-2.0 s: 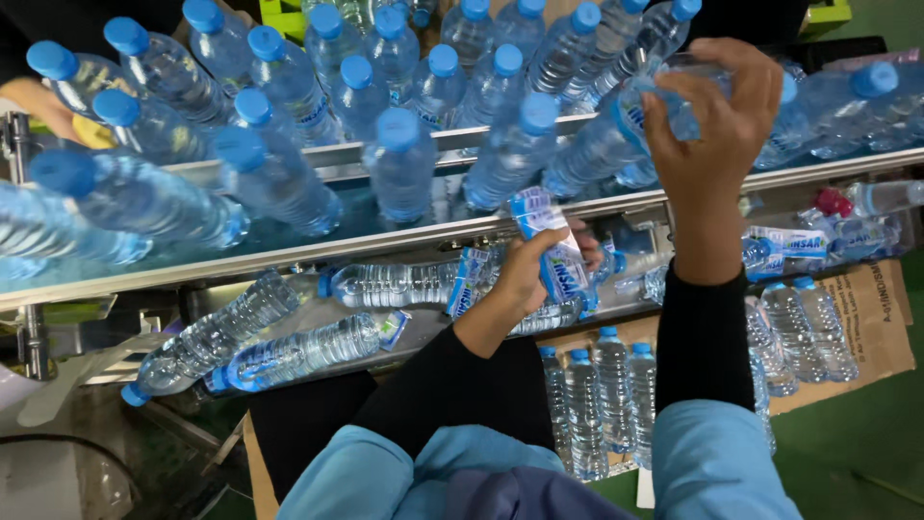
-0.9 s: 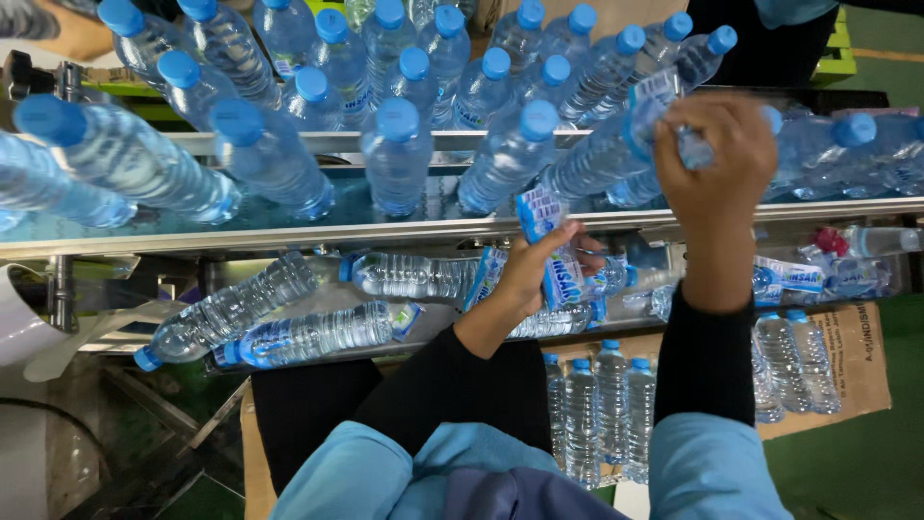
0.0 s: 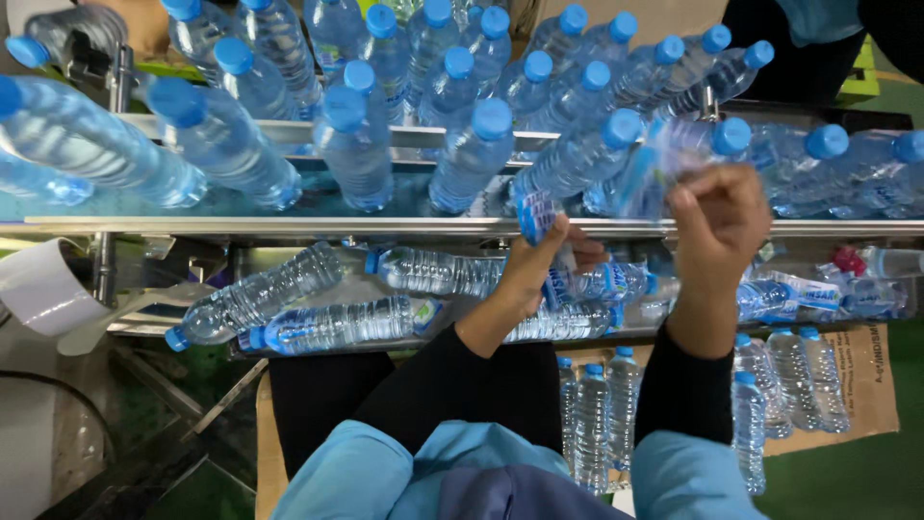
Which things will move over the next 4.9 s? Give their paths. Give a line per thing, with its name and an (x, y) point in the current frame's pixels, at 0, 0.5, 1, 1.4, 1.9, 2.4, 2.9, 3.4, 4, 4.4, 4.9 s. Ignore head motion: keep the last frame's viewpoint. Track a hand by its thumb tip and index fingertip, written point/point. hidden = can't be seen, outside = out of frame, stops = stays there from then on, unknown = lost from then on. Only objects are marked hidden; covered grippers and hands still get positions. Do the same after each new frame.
stack of blue and white bottle labels: (549, 246) (543, 247) (523, 249) (519, 253) (525, 259) (544, 264) (572, 265) (576, 257) (574, 253) (576, 246) (557, 250)
blue and white sleeve label: hidden hidden (604, 211) (596, 131) hidden hidden hidden hidden hidden hidden hidden
blue and white sleeve label: hidden hidden hidden hidden (714, 120) (765, 133) hidden hidden hidden hidden hidden
blue and white sleeve label: hidden hidden hidden hidden hidden hidden hidden (714, 214) (735, 162) hidden hidden
blue and white sleeve label: hidden hidden hidden hidden hidden hidden hidden hidden hidden (629, 250) (691, 132)
left hand: (564, 213)/(585, 235) (560, 238)/(567, 206) (540, 224)/(556, 240) (536, 240)/(555, 218) (542, 242)/(562, 228) (561, 247)/(581, 233) (589, 250)/(600, 238) (590, 227)/(617, 250) (590, 233)/(606, 232) (596, 239)/(592, 255) (560, 233)/(594, 253)
right hand: (670, 190)/(688, 194) (619, 180)/(714, 134) (643, 211)/(637, 224) (586, 133)/(601, 112) (746, 120)/(718, 138) (776, 146)/(755, 164) (732, 169)/(853, 163) (717, 220)/(742, 220) (700, 171)/(839, 149) (647, 255)/(661, 254) (693, 126)/(717, 110)

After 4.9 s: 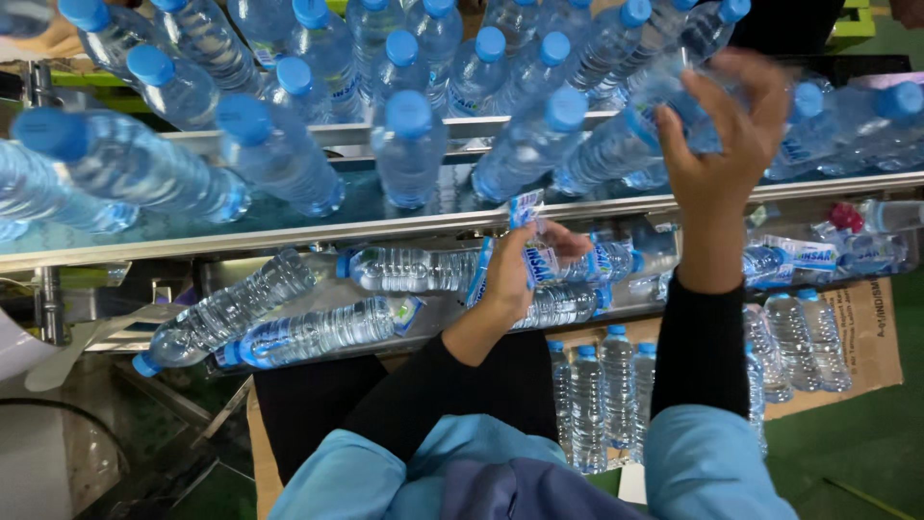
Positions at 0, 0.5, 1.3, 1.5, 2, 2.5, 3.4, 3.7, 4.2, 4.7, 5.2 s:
stack of blue and white bottle labels: hidden hidden hidden hidden hidden hidden (840, 247) (858, 247) (636, 267) (443, 282) (495, 275)
blue and white sleeve label: hidden hidden (632, 211) (731, 116) hidden hidden hidden hidden hidden hidden hidden
left hand: (534, 221)/(571, 239) (568, 225)/(577, 248) (580, 240)/(592, 247) (536, 292)/(553, 284) (416, 354)/(428, 346) (434, 364)/(440, 355) (469, 359)/(472, 351) (481, 356)/(485, 347) (633, 366)/(600, 272) (448, 269)/(449, 249) (518, 276)/(505, 265)
right hand: (662, 97)/(685, 78) (679, 194)/(754, 169) (690, 193)/(696, 203) (753, 118)/(749, 131) unknown

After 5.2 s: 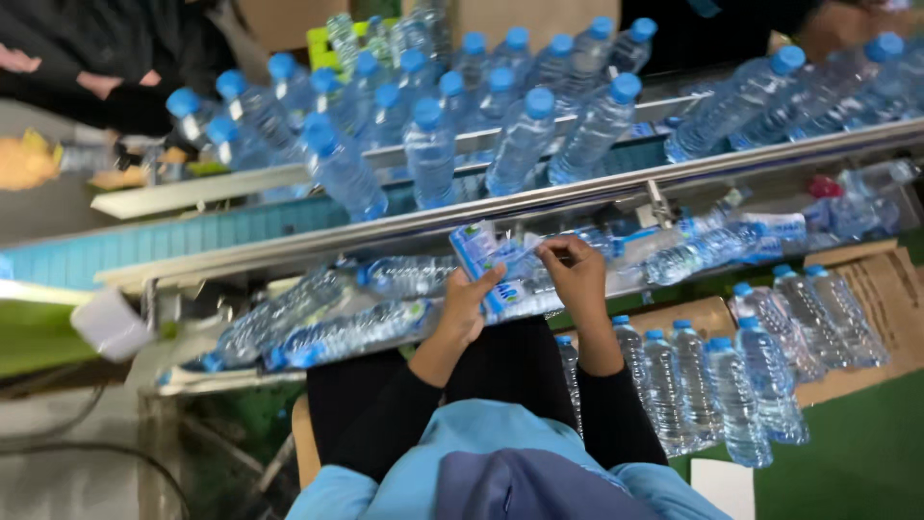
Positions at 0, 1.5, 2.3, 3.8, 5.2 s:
stack of blue and white bottle labels: (487, 269) (516, 261) (544, 253) (553, 237) (491, 306)
blue and white sleeve label: (525, 248) (768, 51) (769, 97) hidden hidden
left hand: (505, 265)/(496, 260) (530, 262)/(540, 245) (560, 250)/(562, 236) (572, 229)/(570, 208) (515, 297)/(513, 285)
right hand: (534, 253)/(538, 247) (802, 36)/(801, 46) (771, 73)/(844, 41) (749, 92)/(852, 59) (517, 311)/(541, 294)

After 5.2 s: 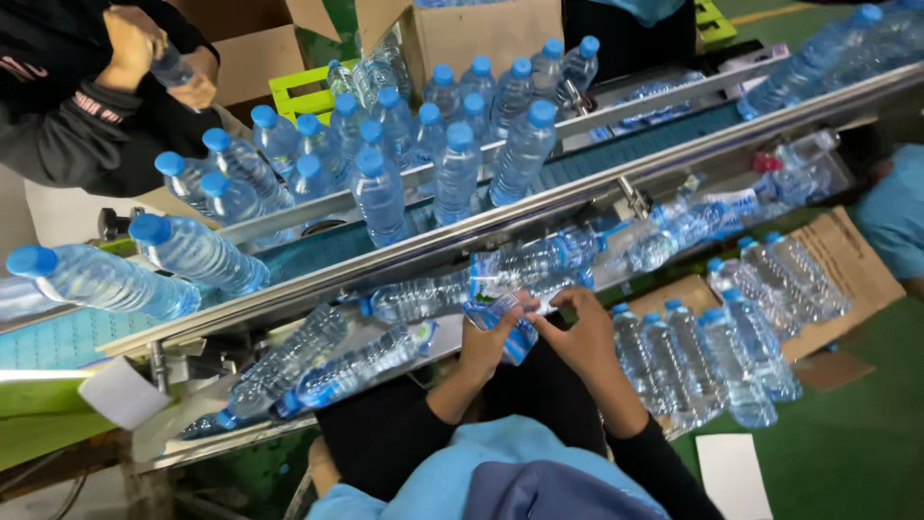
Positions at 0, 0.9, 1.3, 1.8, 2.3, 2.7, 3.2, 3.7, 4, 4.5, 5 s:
stack of blue and white bottle labels: (504, 321) (477, 267) (489, 254) (502, 221) (530, 219) (535, 246) (513, 249) (517, 254) stops
blue and white sleeve label: (541, 299) (517, 93) (539, 114) (561, 144) hidden hidden hidden hidden hidden hidden hidden
blue and white sleeve label: hidden hidden hidden hidden hidden (577, 125) (587, 95) (635, 77) (666, 72) (714, 55) (762, 47)
left hand: (525, 309)/(521, 298) (481, 250)/(497, 246) (500, 243)/(513, 232) (527, 206)/(526, 200) (558, 201)/(548, 202) (540, 218)/(548, 227) (510, 221)/(534, 227) (515, 225)/(536, 233) (519, 226)/(539, 234) stops
right hand: (527, 322)/(547, 303) (525, 117)/(527, 124) (532, 114)/(535, 111) (542, 141)/(605, 81) (557, 207)/(577, 176) (575, 130)/(577, 142) (581, 101)/(589, 124) (648, 86)/(644, 89) (653, 84)/(663, 81) (728, 65)/(742, 44) (735, 59)/(770, 27)

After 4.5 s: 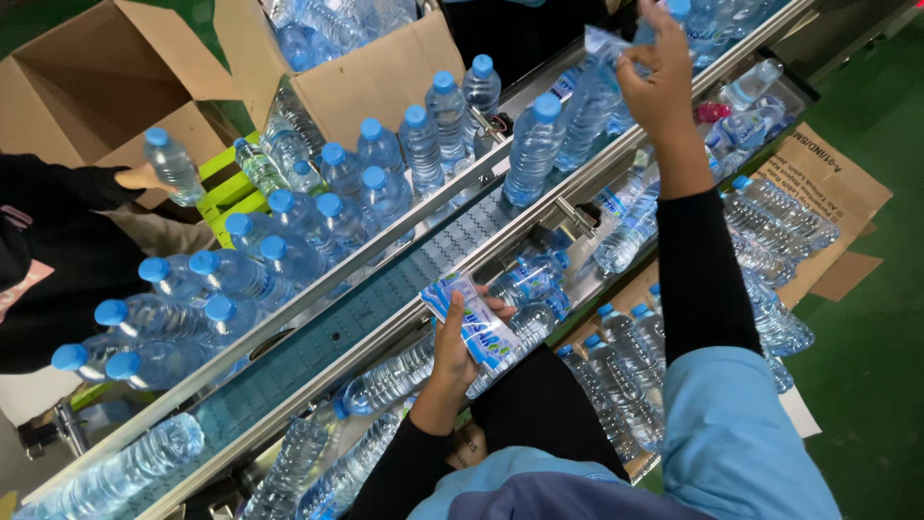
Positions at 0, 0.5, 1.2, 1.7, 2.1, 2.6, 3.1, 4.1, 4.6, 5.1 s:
stack of blue and white bottle labels: (472, 324) (473, 322) (486, 328) (430, 411) (335, 489) (348, 495) (355, 473) outside outside (362, 444)
clear water bottle with blue cap: hidden (577, 119) (625, 77) (449, 214) (492, 246) stops
clear water bottle with blue cap: hidden hidden hidden (202, 456) (202, 456) (327, 324) (392, 282) (410, 326) stops
clear water bottle with blue cap: hidden hidden hidden outside outside outside outside (259, 404) (257, 435) (448, 370)
blue and white sleeve label: (609, 48) (661, 16) hidden hidden hidden hidden hidden hidden hidden hidden
left hand: (459, 294)/(485, 291) (461, 295)/(487, 293) (500, 316)/(505, 295) (439, 397)/(454, 380) (345, 473)/(335, 447) (351, 481)/(344, 455) (356, 458)/(349, 434) (328, 517)/(318, 489) outside/(329, 499) (381, 412)/(379, 406)
right hand: (628, 53)/(634, 29) (637, 35)/outside (596, 63)/(679, 10) (440, 197)/(488, 150) (332, 306)/(325, 292) (351, 319)/(331, 281) (418, 256)/(431, 190) (346, 309)/(315, 286) (282, 316)/(284, 296) (366, 369)/(346, 333)

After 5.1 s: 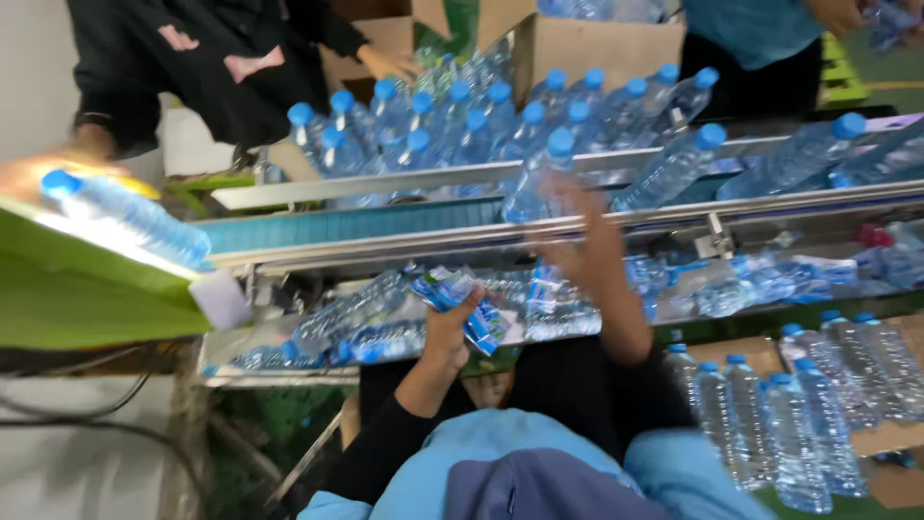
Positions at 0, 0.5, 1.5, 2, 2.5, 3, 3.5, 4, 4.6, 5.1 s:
stack of blue and white bottle labels: (455, 306) (514, 318) (502, 315) (515, 327) (495, 330) (469, 291) (480, 307) (482, 312) (529, 284) (512, 288)
blue and white sleeve label: hidden hidden (556, 291) (783, 113) (783, 155) hidden hidden hidden hidden hidden
blue and white sleeve label: hidden hidden hidden hidden hidden hidden (566, 143) (591, 169) hidden hidden
left hand: (486, 290)/(483, 288) (523, 295)/(518, 305) (529, 304)/(518, 297) (532, 307)/(538, 305) (507, 318)/(514, 304) (490, 273)/(480, 271) (483, 279)/(499, 286) (490, 292)/(500, 293) (553, 273)/(543, 269) (507, 262)/(528, 270)
right hand: (530, 227)/(544, 184) (535, 307)/(537, 292) (574, 288)/(574, 287) (791, 112)/(796, 114) (776, 139)/(867, 114) (569, 249)/(589, 242) (567, 158)/(577, 160) (578, 179)/(629, 135) (553, 279)/(572, 244) (601, 133)/(600, 138)

